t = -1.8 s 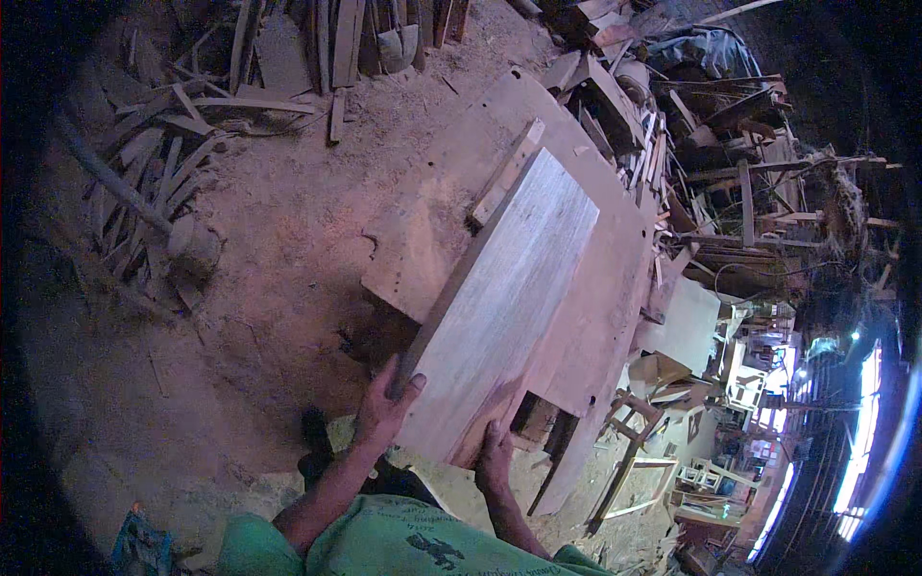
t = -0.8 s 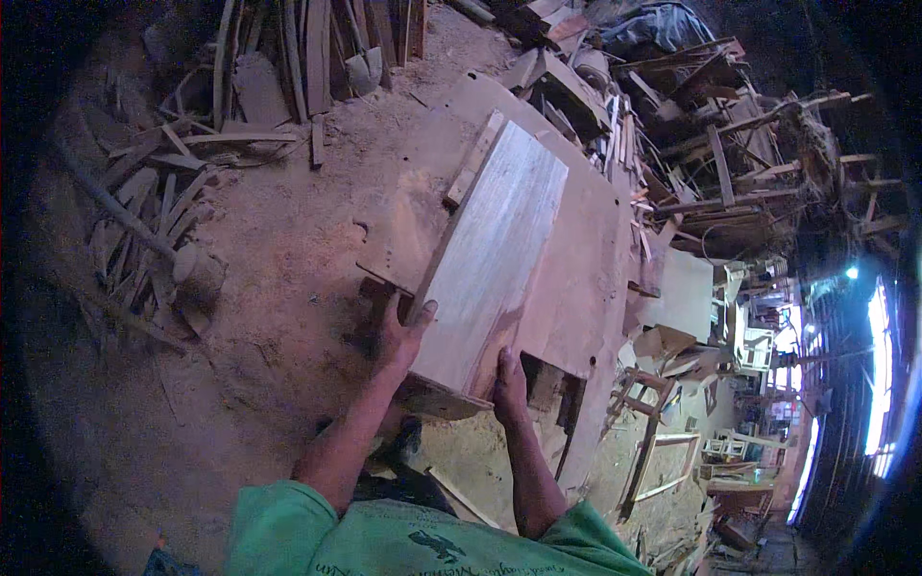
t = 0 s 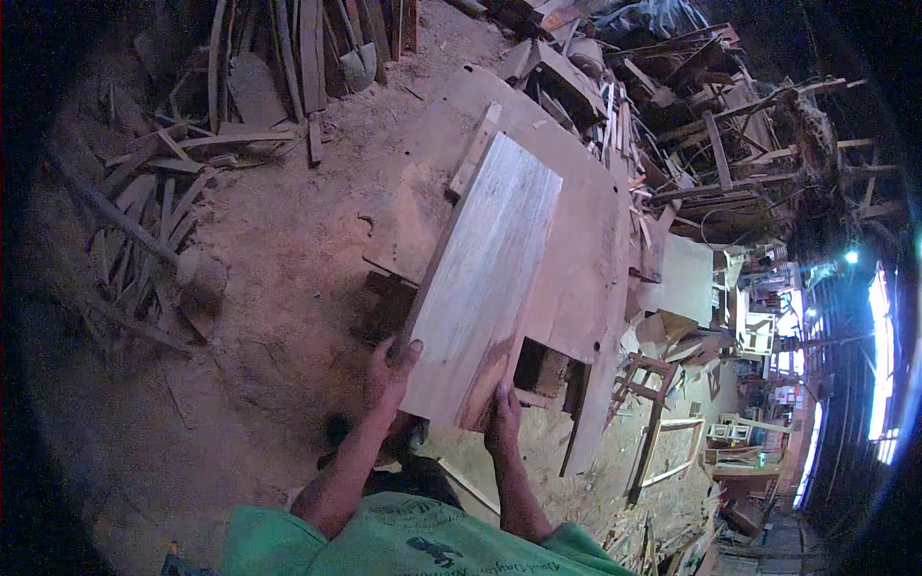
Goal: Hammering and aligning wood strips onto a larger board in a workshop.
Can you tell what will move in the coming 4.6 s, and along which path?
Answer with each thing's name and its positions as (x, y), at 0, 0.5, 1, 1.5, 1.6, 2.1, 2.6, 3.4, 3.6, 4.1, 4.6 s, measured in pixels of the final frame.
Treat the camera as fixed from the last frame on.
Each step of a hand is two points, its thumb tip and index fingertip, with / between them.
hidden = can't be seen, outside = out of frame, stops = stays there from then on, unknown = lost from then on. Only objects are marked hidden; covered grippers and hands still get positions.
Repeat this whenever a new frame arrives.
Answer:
wide pale wooden board: (483, 278) (497, 243) (500, 227) (505, 209) (505, 206) (510, 194) (517, 179) (525, 178) (520, 174) (521, 160) (527, 147)
left hand: (417, 346)/(396, 340) (440, 301)/(410, 303) (448, 277)/(430, 282) (456, 252)/(437, 258) (456, 252)/(437, 258) (459, 236)/(440, 247) (435, 197)/(432, 214) (431, 241)/(439, 232) (433, 243)/(443, 227) (450, 221)/(458, 208) (453, 207)/(463, 196)
right hand: (503, 386)/(497, 376) (518, 343)/(517, 336) (524, 324)/(524, 321) (514, 302)/(538, 286) (492, 310)/(523, 278) (475, 321)/(513, 268) (481, 292)/(518, 244) (477, 274)/(513, 231) (481, 276)/(514, 231) (495, 254)/(528, 211) (499, 237)/(534, 197)

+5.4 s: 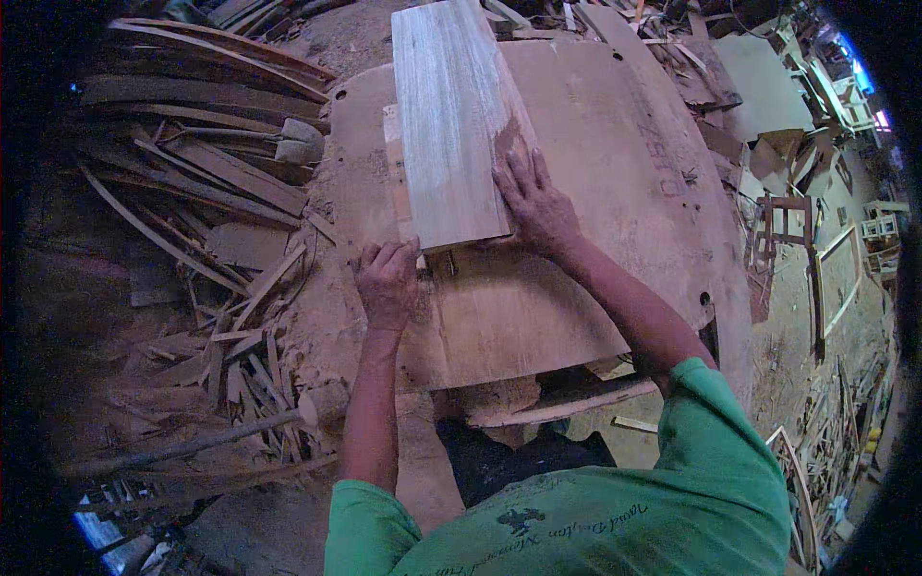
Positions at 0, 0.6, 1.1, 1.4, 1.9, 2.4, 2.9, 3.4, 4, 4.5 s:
wide pale wooden board: (458, 122) (456, 107) (452, 96) (450, 87) (446, 66) (440, 36) (438, 39) (455, 45) (533, 102) (659, 368)
left hand: (409, 258)/(415, 239) (408, 239)/(412, 230) (407, 221)/(410, 215) (403, 208)/(407, 201) (397, 179)/(400, 165) (396, 132)/(398, 125) (400, 137)/(408, 115) (379, 274)/(372, 245) (386, 274)/(372, 240) (583, 407)/(586, 382)
right hand: (503, 222)/(499, 167) (508, 201)/(498, 155) (494, 201)/(494, 139) (490, 194)/(491, 131) (481, 156)/(483, 104) (472, 126)/(474, 70) (496, 80)/(530, 79) (512, 82)/(515, 51) (609, 185)/(627, 172) (710, 454)/(698, 443)

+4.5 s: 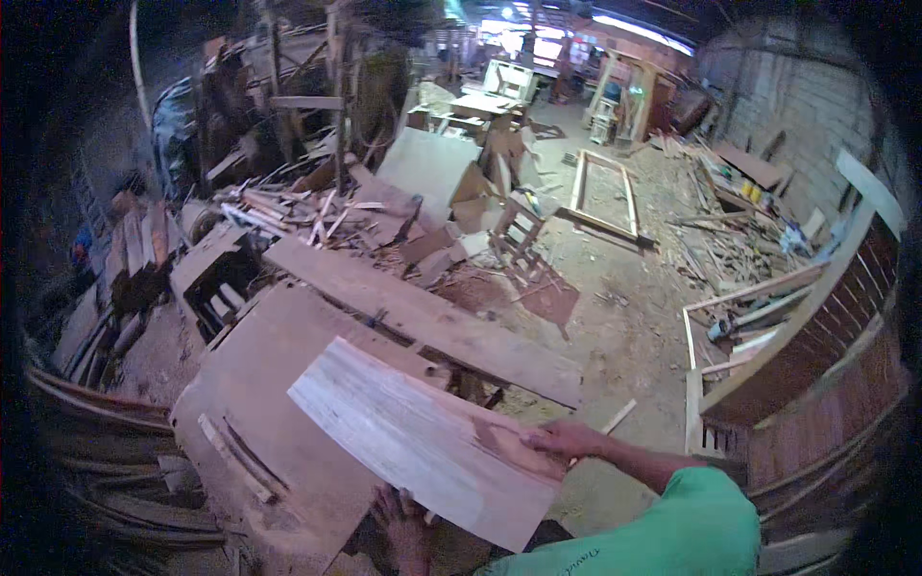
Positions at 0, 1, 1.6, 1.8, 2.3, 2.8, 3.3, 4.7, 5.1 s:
wide pale wooden board: (425, 439) (413, 447) (406, 517) (394, 521) (373, 516) (333, 489) (304, 468) (273, 452) (250, 426)
left hand: (420, 500)/(395, 486) (408, 502)/(370, 495) outside outside outside (382, 562)/(391, 564) (332, 526)/(340, 544) (343, 563)/(328, 548) (302, 532)/(288, 518)
right hand: (523, 437)/(533, 437) (470, 457)/(462, 447) (439, 496)/(437, 492) (425, 499)/(419, 489) (410, 492)/(409, 483) (355, 454)/(355, 439) (323, 448)/(320, 417) (385, 510)/(344, 488) (344, 482)/(309, 459)

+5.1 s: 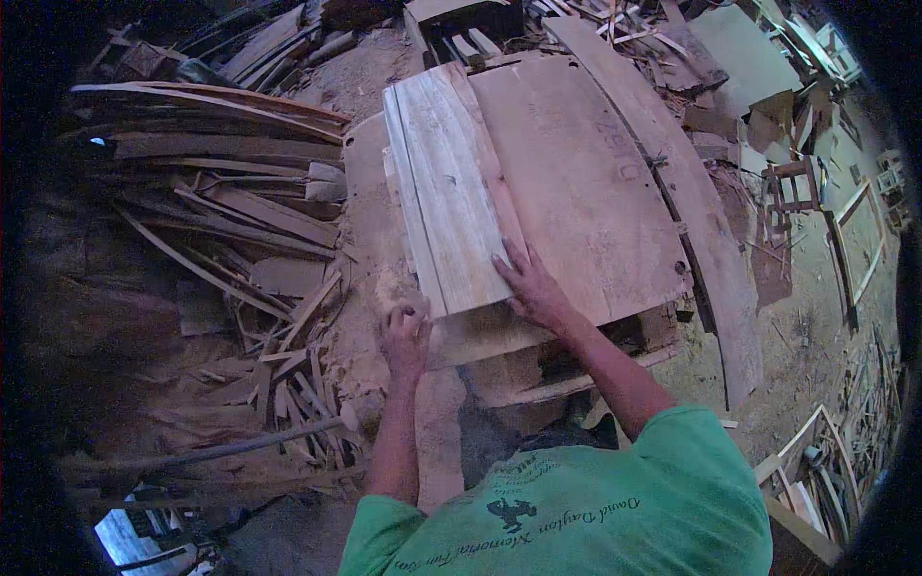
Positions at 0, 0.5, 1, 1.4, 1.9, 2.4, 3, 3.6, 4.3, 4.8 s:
wide pale wooden board: (451, 184) (442, 157) (434, 137) (426, 116) (427, 96) (432, 96) (434, 96) (433, 97) (443, 99) (572, 157)
narrow pale wood strip: hidden hidden hidden hidden (408, 98) (403, 103) (385, 100) (390, 112) (383, 116) (382, 181)
left hand: (428, 323)/(425, 301) (421, 280)/(417, 262) (413, 249)/(410, 229) (408, 208)/(406, 193) (400, 162)/(400, 153) (382, 125)/(380, 121) (358, 114)/(360, 94) (366, 133)/(368, 122) (361, 151)/(363, 140) (389, 285)/(369, 270)
right hand: (513, 300)/(497, 256) (501, 258)/(481, 212) (495, 223)/(474, 183) (488, 195)/(468, 156) (486, 163)/(468, 129) (492, 135)/(493, 111) (494, 126)/(507, 100) (484, 146)/(513, 97) (503, 158)/(530, 104) (609, 290)/(658, 233)

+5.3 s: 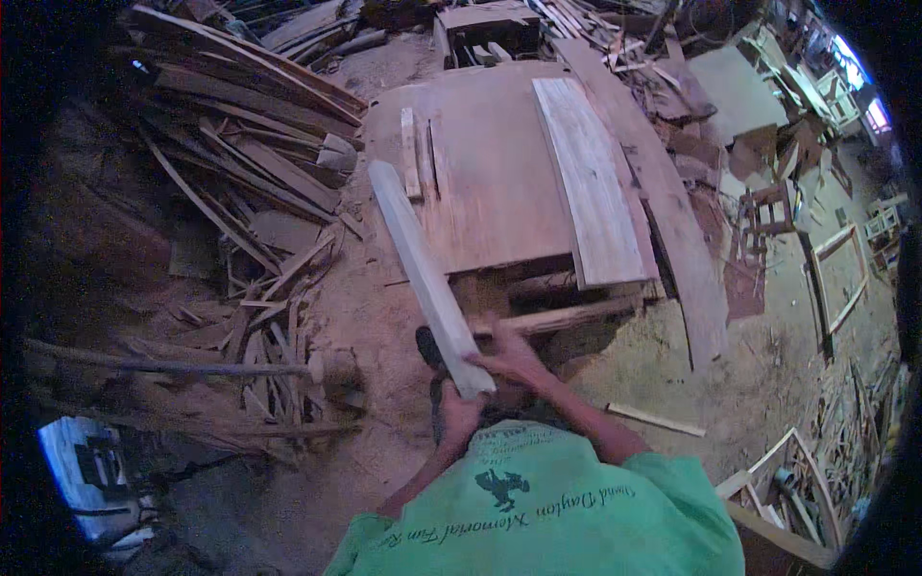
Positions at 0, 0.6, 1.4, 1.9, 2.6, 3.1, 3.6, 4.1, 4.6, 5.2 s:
wide pale wooden board: (594, 176) (594, 176) (591, 180) (576, 212) (554, 302) (506, 326) (476, 308) (474, 297) (474, 272) (468, 233)
narrow pale wood strip: (426, 276) (542, 406) (656, 428) (695, 368) stops
left hand: (486, 393)/(459, 380) outside/(722, 540) (583, 231)/(565, 248) (537, 286)/(527, 286) (547, 423)/(509, 401) (485, 439)/(484, 421) (458, 414)/(461, 407) (454, 404)/(451, 394) (467, 379)/(467, 372) (446, 329)/(447, 325)
right hand: (469, 360)/(490, 317) (617, 500)/(639, 471) (688, 419)/(677, 434) (632, 335)/(626, 337) (600, 333)/(581, 337) (544, 363)/(552, 353) (521, 330)/(527, 323) (520, 320)/(527, 316) (514, 293)/(520, 292) (520, 258)/(521, 255)

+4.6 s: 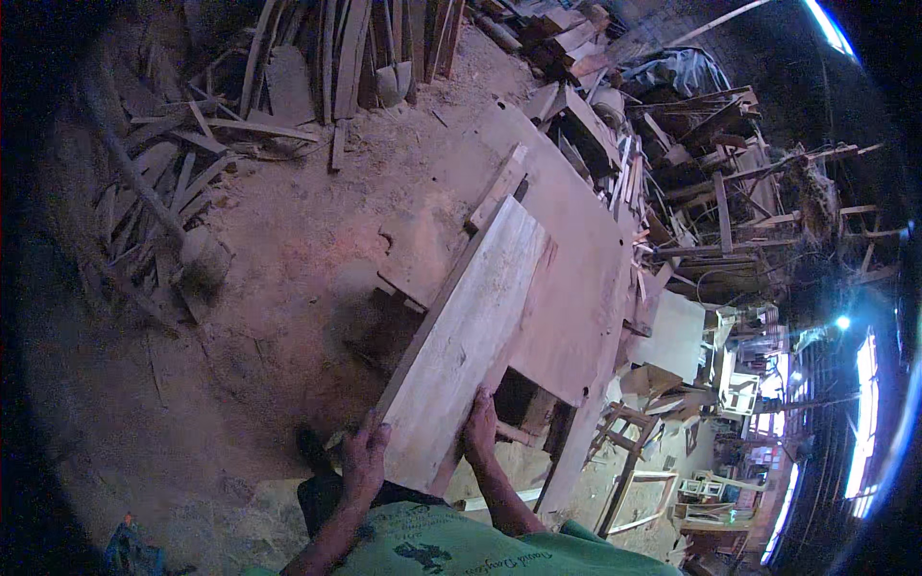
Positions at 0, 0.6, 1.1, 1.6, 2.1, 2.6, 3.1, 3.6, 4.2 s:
wide pale wooden board: (464, 343) (481, 303) (497, 283) (504, 263) (518, 245) (515, 238) (520, 238) (525, 221) (534, 207)
left hand: (388, 432)/(378, 416) (412, 379)/(403, 367) (424, 356)/(406, 345) (438, 330)/(403, 320) (455, 298)/(403, 297) (430, 322)/(418, 293) (424, 315)/(435, 303) (437, 297)/(451, 283) (452, 270)/(464, 257)
right hand: (485, 390)/(475, 383) (497, 357)/(490, 349) (427, 421)/(481, 371) (439, 398)/(494, 342) (459, 362)/(506, 312) (461, 345)/(508, 300) (459, 346)/(506, 299) (490, 306)/(519, 277) (514, 276)/(529, 256)

